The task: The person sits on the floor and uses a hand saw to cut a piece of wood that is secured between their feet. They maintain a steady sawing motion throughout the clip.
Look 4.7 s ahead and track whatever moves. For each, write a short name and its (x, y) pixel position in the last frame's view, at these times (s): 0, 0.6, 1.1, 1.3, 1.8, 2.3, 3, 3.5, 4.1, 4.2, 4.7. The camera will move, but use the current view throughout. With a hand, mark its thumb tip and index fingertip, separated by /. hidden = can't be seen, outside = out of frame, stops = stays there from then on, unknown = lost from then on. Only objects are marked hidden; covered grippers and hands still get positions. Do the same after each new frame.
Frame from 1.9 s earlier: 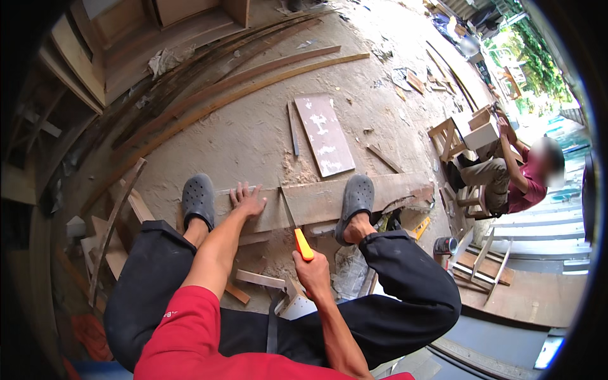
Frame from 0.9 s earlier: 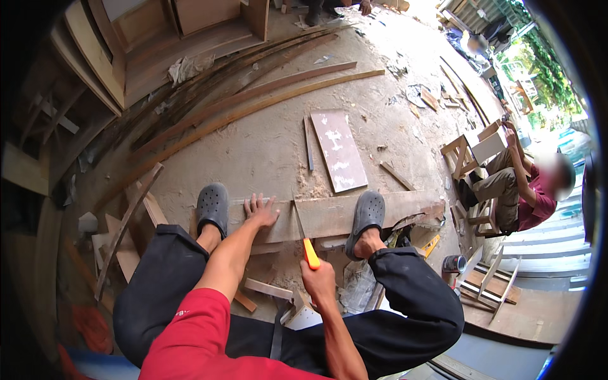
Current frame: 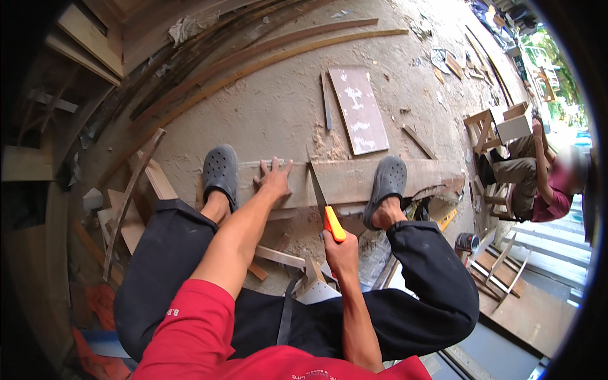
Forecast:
hand saw with yellow-orange handle: (328, 207) (324, 210) (323, 208) (326, 230) (327, 232) (324, 210) (325, 211) (327, 210) (327, 217) (331, 216) (327, 210)
left hand: (292, 194)/(291, 162) (291, 190)/(292, 158) (292, 194)/(293, 162) (292, 192)/(293, 160) (292, 194)/(293, 162) (293, 193)/(294, 161) (294, 191)/(293, 159) (295, 195)/(293, 163) (293, 191)/(291, 159) (295, 191)/(290, 161) (305, 228)/(309, 206)
right hand: (325, 230)/(329, 239) (323, 236)/(325, 244) (321, 231)/(325, 240) (323, 256)/(326, 264) (322, 253)/(326, 261) (323, 236)/(326, 245) (321, 237)/(323, 244) (323, 233)/(326, 241) (323, 242)/(325, 249) (326, 239)/(328, 247) (319, 232)/(324, 236)

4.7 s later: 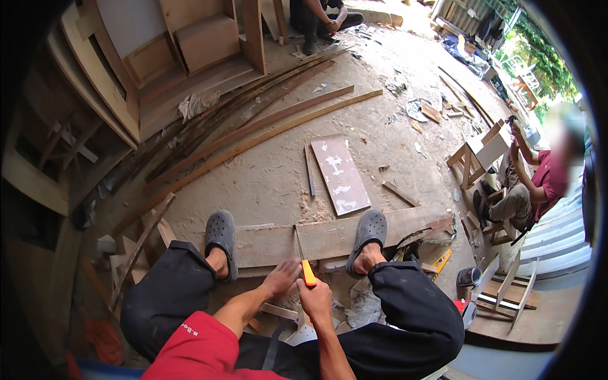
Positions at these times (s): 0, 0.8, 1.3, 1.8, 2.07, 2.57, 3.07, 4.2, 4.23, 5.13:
hand saw with yellow-orange handle: (305, 261) (330, 273) (359, 277) (348, 279) (349, 278) (344, 279) (337, 278) stops
left hand: (297, 285)/(299, 265) (297, 280)/(299, 261) (310, 260)/(305, 238) (306, 248)/(295, 225) (310, 272)/(317, 252) (305, 259)/(307, 242) (308, 262)/(308, 241) (296, 228)/(295, 224) (296, 228)/(294, 225) (305, 211)/(302, 213)
right hand: (298, 280)/(305, 285) (323, 298)/(327, 304) (355, 305)/(357, 315) (346, 302)/(348, 307) (345, 300)/(346, 313) (340, 302)/(342, 312) (334, 302)/(336, 310) stops

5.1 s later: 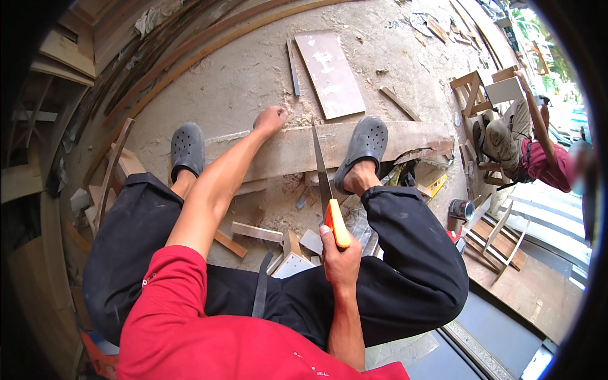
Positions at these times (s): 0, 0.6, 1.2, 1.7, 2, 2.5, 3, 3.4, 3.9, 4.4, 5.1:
hand saw with yellow-orange handle: (332, 200) (329, 201) (304, 196) (297, 202) (289, 182) (289, 176) (286, 176) (287, 175) (290, 175) (291, 177) (290, 183)
left hand: (288, 114)/(285, 116) (289, 124)/(284, 126) (268, 147)/(259, 127) (269, 166)/(254, 131) (270, 166)/(254, 129) unknown
right hand: (324, 229)/(325, 242) (322, 229)/(324, 242) (303, 223)/(309, 237) (295, 227)/(300, 240) (287, 206)/(294, 217) (287, 198)/(293, 209) (282, 200)/(287, 210) (285, 198)/(290, 207) (286, 197)/(294, 205) (291, 200)/(296, 205) (289, 209)/(296, 216)

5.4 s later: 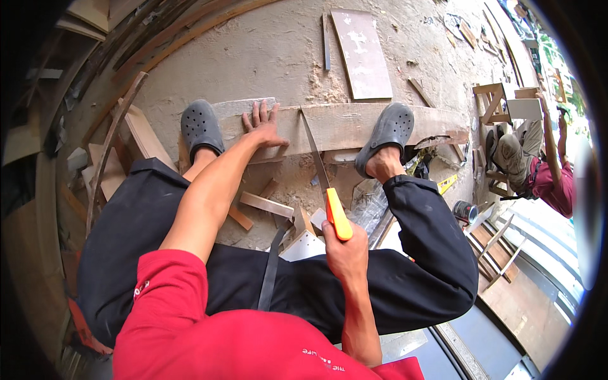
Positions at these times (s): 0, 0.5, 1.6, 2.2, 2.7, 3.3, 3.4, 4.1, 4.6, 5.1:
hand saw with yellow-orange handle: (330, 189) (320, 171) (324, 161) (322, 151) (321, 183) (323, 182) (322, 181) (329, 176) (323, 202) (317, 185)
right hand: (325, 221)/(329, 229) (316, 208)/(320, 216) (320, 193)/(325, 201) (322, 182)/(326, 190) (317, 213)/(319, 218) (321, 211)/(323, 220) (319, 212)/(322, 221) (326, 209)/(328, 215) (317, 229)/(320, 228) (313, 213)/(315, 218)

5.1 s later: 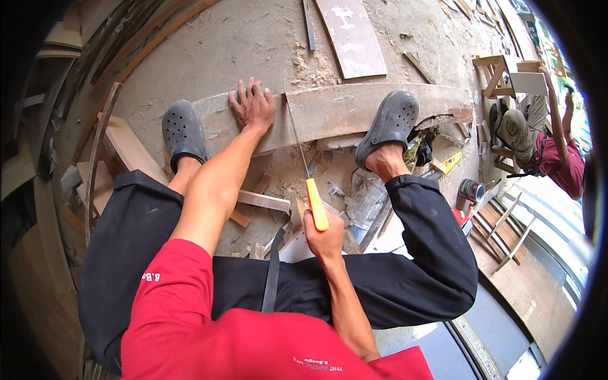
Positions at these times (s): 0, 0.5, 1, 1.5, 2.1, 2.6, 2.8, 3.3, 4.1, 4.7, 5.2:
hand saw with yellow-orange handle: (310, 180) (313, 174) (315, 166) (313, 166) (313, 168) (306, 165) (312, 175) (305, 201) (321, 174) (314, 176) (312, 165)
left hand: (267, 92)/(257, 82) (269, 96)/(260, 86) (278, 121)/(261, 91) (285, 141)/(261, 99) unknown
right hand: (308, 211)/(311, 215) (311, 216)/(315, 219) (314, 201)/(318, 206) (308, 200)/(313, 211) (310, 206)/(316, 211) (303, 203)/(308, 207) (311, 216)/(315, 220) (293, 241)/(301, 246) (319, 206)/(331, 195) (312, 205)/(325, 199) (312, 190)/(323, 182)

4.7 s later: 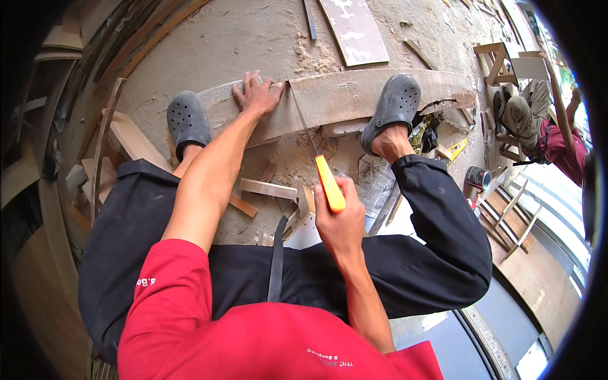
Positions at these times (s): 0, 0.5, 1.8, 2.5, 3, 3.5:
hand saw with yellow-orange handle: (319, 157) (317, 147) (317, 146) (325, 181) (314, 150) (314, 148)
left hand: (282, 88)/(270, 83) (284, 92)/(271, 80) (278, 91)/(261, 74) unknown
right hand: (317, 186)/(331, 180) (317, 172)/(328, 164) (317, 182)/(322, 190) (325, 211)/(328, 218) (314, 185)/(318, 192) (314, 181)/(319, 186)

